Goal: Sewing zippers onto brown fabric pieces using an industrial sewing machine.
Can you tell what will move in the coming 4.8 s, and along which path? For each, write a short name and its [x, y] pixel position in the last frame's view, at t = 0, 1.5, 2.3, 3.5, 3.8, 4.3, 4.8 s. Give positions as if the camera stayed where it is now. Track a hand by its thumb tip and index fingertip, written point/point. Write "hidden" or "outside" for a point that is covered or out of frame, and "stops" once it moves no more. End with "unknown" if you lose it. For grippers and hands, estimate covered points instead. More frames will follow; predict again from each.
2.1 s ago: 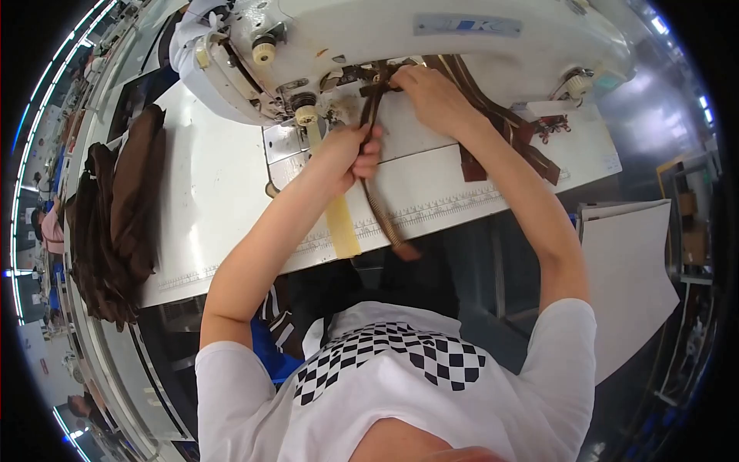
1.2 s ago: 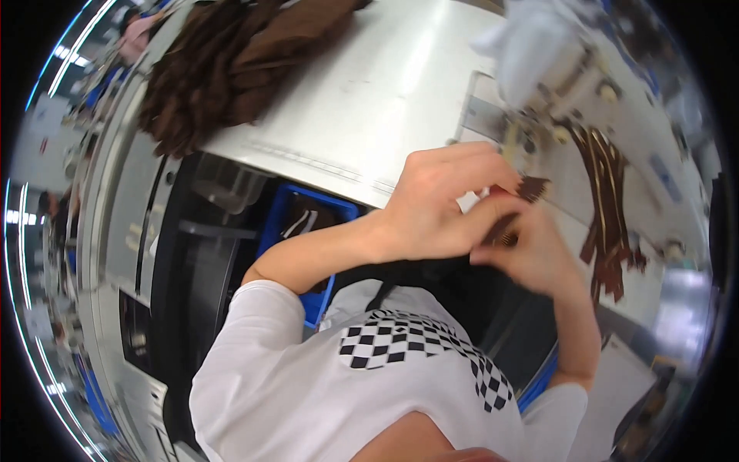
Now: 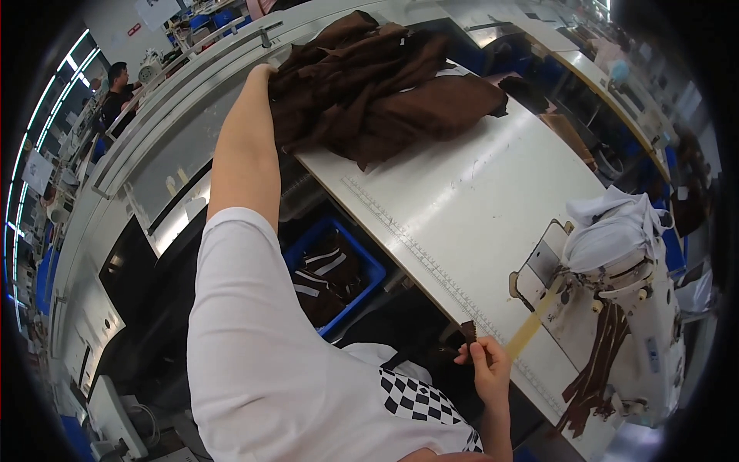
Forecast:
brown zipper with gold teeth: [468, 340] [450, 273] [465, 288] [469, 379] [511, 354] [518, 330] [517, 330]
brown fabric piece with white strips: hidden [396, 36] [434, 90] [463, 264] [455, 278] [451, 270] [473, 294]
pile of brown fabric pieces: [369, 92] [367, 91] [401, 106] stops
left hand: [257, 49]/[249, 51] [433, 104]/[436, 97] [375, 50]/[362, 44] [537, 280]/[531, 248] [516, 255]/[521, 247] [523, 225]/[522, 216] [541, 279]/[545, 275]
right hand: [472, 344]/[464, 350] [449, 231]/[442, 227] [476, 239]/[460, 228] [479, 380]/[473, 365] [522, 346]/[521, 346] [544, 293]/[540, 291] [545, 290]/[540, 290]

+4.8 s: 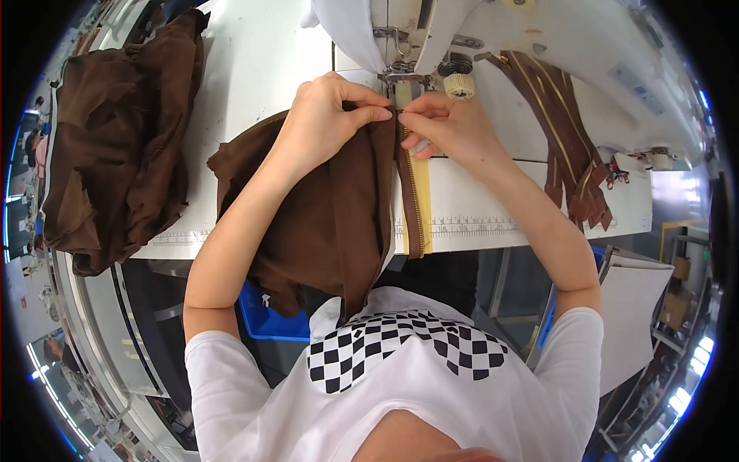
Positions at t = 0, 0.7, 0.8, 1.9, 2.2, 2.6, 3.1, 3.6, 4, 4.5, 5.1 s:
brown zipper with gold teeth: [409, 191] [412, 192] [409, 190] [399, 175] [401, 175] [398, 183] [395, 189] [405, 189] [404, 181] [402, 186] [394, 177]
brown fabric piece with white strips: [318, 208] [323, 207] [321, 207] [316, 197] [318, 197] [315, 198] [304, 184] [300, 170] [303, 172] [290, 121] [274, 77]
left hand: [381, 110]/[383, 101] [386, 117]/[387, 106] [388, 114]/[381, 102] [378, 84]/[378, 55] [377, 82]/[377, 53] [346, 98]/[362, 90] [360, 264]/[368, 254] [343, 272]/[356, 257] [373, 276]/[380, 264] [375, 210]/[382, 202] [370, 131]/[375, 127]
right hand: [402, 116]/[402, 118] [405, 118]/[402, 117] [412, 125]/[413, 105] [450, 94]/[453, 75] [477, 64]/[486, 65] [469, 152]/[458, 119] [408, 243]/[405, 240] [422, 259]/[414, 249] [423, 262]/[417, 255] [421, 223]/[410, 214] [418, 167]/[405, 157]

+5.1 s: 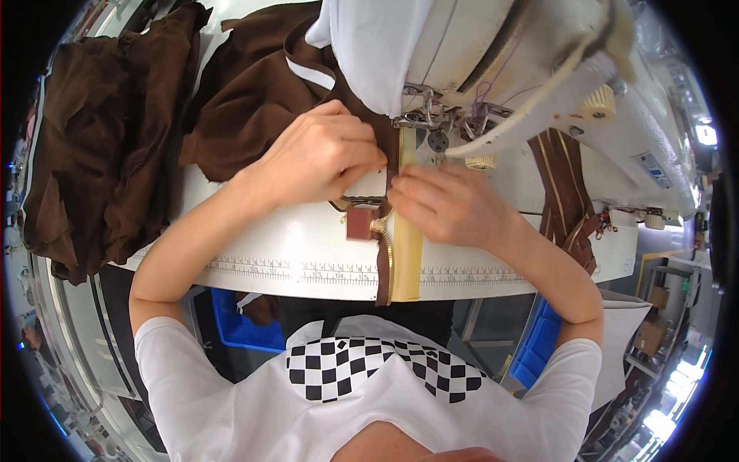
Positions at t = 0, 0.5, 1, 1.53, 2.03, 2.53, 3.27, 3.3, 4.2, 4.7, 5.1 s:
brown zipper with gold teeth: [387, 214] [394, 210] [396, 199] [391, 212] [402, 216] [393, 227] [392, 244] [392, 244] [387, 239] [391, 230] [395, 223]
brown fabric piece with white strips: [271, 92] [264, 97] [263, 71] [264, 63] [263, 25] [233, 60] [267, 203] [268, 202] [273, 186] [263, 172] [269, 152]
left hand: [367, 164]/[373, 161] [369, 152]/[380, 148] [355, 129]/[373, 126] [344, 148]/[363, 147] [347, 52]/[363, 41] outside [361, 140]/[371, 132] [360, 143]/[369, 135] [347, 153]/[378, 141] [359, 162]/[382, 146] [368, 138]/[389, 125]
right hand: [412, 205]/[400, 195] [403, 205]/[404, 188] [433, 166]/[421, 157] [394, 209]/[391, 180] [406, 187]/[407, 143] [405, 190]/[403, 150] [389, 202]/[373, 185] [390, 202]/[374, 186] [396, 199]/[394, 184] [404, 193]/[396, 173] [411, 166]/[406, 150]

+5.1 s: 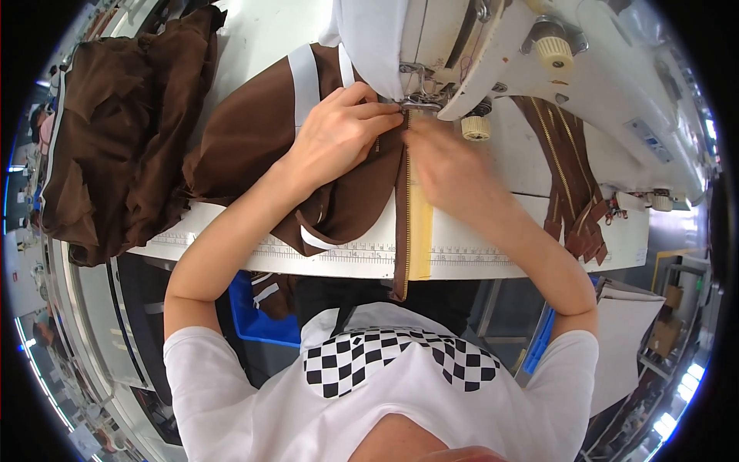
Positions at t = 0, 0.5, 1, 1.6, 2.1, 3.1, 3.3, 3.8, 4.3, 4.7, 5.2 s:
brown zipper with gold teeth: [403, 208] [399, 211] [405, 207] [406, 180] [402, 142] [400, 121] [401, 117] [380, 105] [332, 130] [263, 283] hidden
brown fabric piece with white strips: [283, 144] [287, 150] [290, 181] [297, 140] [294, 103] [283, 88] [281, 82] [268, 63] [262, 198] [219, 286] [282, 330]
left hand: [376, 130]/[395, 116] [338, 266]/[333, 245] [369, 302]/[368, 302] [378, 246]/[390, 241] [384, 174]/[388, 173] [379, 144]/[391, 137] [374, 142]/[393, 133] [362, 110]/[371, 101] [257, 157]/[249, 137] [197, 314]/[174, 314] [266, 276]/[271, 272]
right hand: [416, 154]/[411, 139] [423, 269]/[405, 255] [418, 296]/[406, 288] [414, 252]/[411, 240] [416, 192]/[418, 185] [439, 131]/[428, 124] [432, 148]/[415, 139] [432, 164]/[411, 148] [346, 195]/[348, 191] [338, 327]/[329, 325] [570, 172]/[574, 172]

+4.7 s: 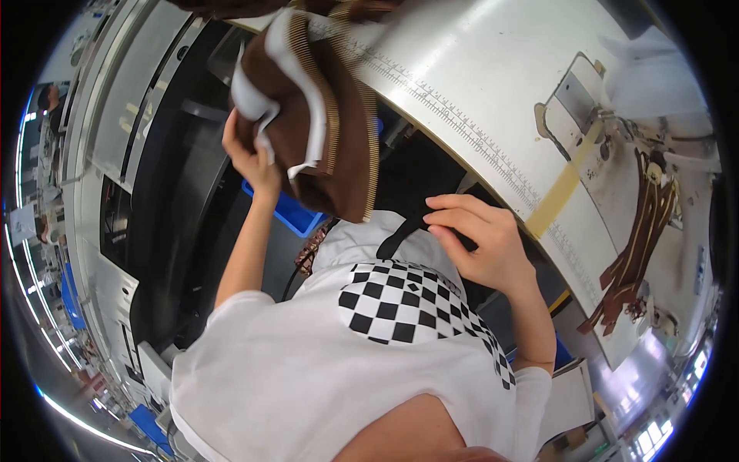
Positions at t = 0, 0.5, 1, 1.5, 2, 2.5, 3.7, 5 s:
brown fabric piece with white strips: [306, 115] [323, 154] stops
brown zipper with gold teeth: hidden hidden [617, 218] [560, 184] [561, 196] [506, 248] [498, 202] hidden
brown fabric piece with white strips: hidden hidden hidden hidden hidden outside outside [504, 155]
left hand: [256, 128]/[232, 111] [387, 136]/[400, 136] [635, 181]/[632, 193] [587, 178]/[585, 186] [592, 185]/[591, 169] [531, 263]/[554, 250] outside [526, 85]/[543, 47]
right hand: [439, 230]/[436, 222] [639, 255]/[639, 257] [625, 246]/[625, 243] [644, 196]/[649, 189] [579, 186]/[584, 188] [504, 230]/[493, 228] [508, 194]/[502, 190] [480, 240]/[469, 247]

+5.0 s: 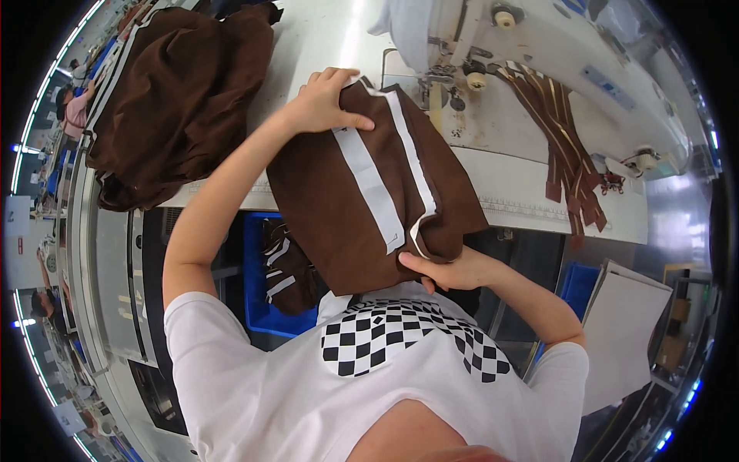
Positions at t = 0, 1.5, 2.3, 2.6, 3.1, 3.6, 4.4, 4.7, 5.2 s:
brown zipper with gold teeth: hidden hidden hidden [428, 204] [435, 174] [436, 180] [436, 186] [433, 177] [432, 161]
brown fabric piece with white strips: [369, 185] [345, 138] [342, 176] [331, 182] [361, 171] [371, 171] [370, 178] [364, 166] [368, 153]
left hand: [367, 116]/[360, 76] [210, 357]/[247, 328] [340, 107]/[363, 71] [374, 101]/[369, 89] [416, 110]/[410, 108] [423, 110]/[424, 105] [419, 111]/[406, 103] [417, 96]/[416, 83] [388, 109]/[406, 102]
right hand: [402, 256]/[408, 266] [354, 244]/[355, 237] [384, 270]/[372, 252] [445, 200]/[427, 185] [436, 124]/[441, 126] [435, 116]/[431, 119] [435, 144]/[433, 120] [437, 137]/[431, 114] [471, 104]/[471, 90]

